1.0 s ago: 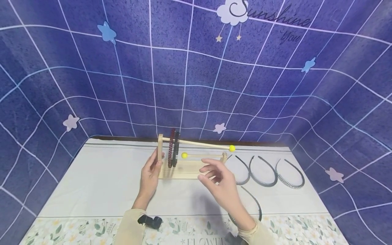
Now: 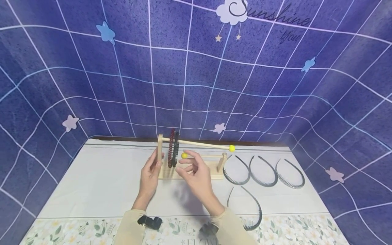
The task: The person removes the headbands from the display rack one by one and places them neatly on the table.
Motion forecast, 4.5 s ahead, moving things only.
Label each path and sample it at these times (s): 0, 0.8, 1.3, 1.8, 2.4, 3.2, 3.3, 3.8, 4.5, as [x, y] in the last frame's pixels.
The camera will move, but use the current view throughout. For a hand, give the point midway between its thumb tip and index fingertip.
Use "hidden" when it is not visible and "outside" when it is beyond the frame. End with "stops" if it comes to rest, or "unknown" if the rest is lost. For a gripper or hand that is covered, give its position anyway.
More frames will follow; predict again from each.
black toothed headband: [176, 148] [176, 148] [177, 147] [180, 145] [184, 141] [193, 136] [195, 136] [204, 137] [220, 139]
right hand: [175, 159] [171, 154] [172, 154] [175, 151] [179, 148] [189, 144] [191, 144] [200, 145] [217, 145]

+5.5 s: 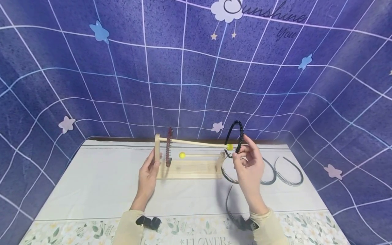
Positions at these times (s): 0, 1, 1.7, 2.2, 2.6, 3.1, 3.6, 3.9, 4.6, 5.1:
black toothed headband: [236, 139] [250, 148] [259, 152] [260, 161] [265, 166] [280, 175] [280, 184] [282, 189] [282, 202] [280, 206]
right hand: [235, 145] [247, 159] [259, 164] [264, 176] [268, 183] [280, 192] [284, 201] [287, 206] [289, 217] [289, 222]

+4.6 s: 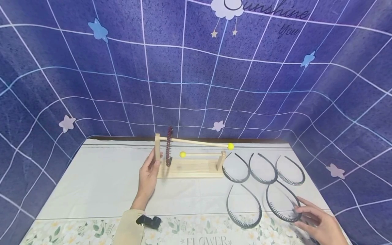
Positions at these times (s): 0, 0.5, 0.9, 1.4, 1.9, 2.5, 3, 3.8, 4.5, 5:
black toothed headband: [283, 201] [281, 206] [278, 206] stops
right hand: [291, 217] [290, 222] [286, 223] [285, 222] [286, 220] [286, 210] [277, 202] [259, 184] [230, 178] [210, 176]

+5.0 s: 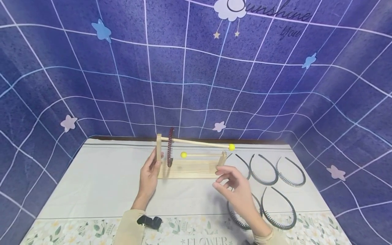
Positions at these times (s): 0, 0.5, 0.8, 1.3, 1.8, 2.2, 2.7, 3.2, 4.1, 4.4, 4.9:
dark red toothed headband: [171, 146] [171, 146] [171, 146] [171, 146] [171, 146] [171, 146] [171, 145] [173, 144] [182, 137] [187, 135] [197, 134]
right hand: [211, 176] [197, 172] [193, 169] [180, 166] [171, 161] [164, 158] [164, 158] [167, 155] [176, 148] [181, 147] [191, 146]

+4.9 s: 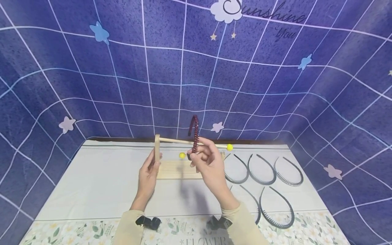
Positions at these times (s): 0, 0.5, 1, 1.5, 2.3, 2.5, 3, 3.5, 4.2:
dark red toothed headband: [195, 135] [205, 136] [217, 137] [227, 136] [242, 138] [245, 140] [251, 145] [260, 151] [278, 163]
right hand: [189, 147] [200, 148] [212, 148] [222, 147] [236, 148] [240, 149] [247, 152] [260, 159] [279, 176]

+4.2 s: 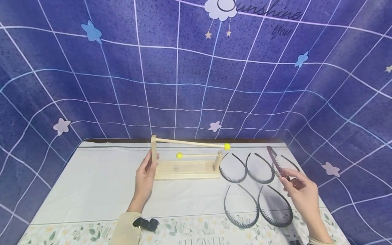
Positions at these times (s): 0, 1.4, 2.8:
dark red toothed headband: [276, 162] [298, 189] [309, 208]
right hand: [277, 174] [302, 210] [318, 224]

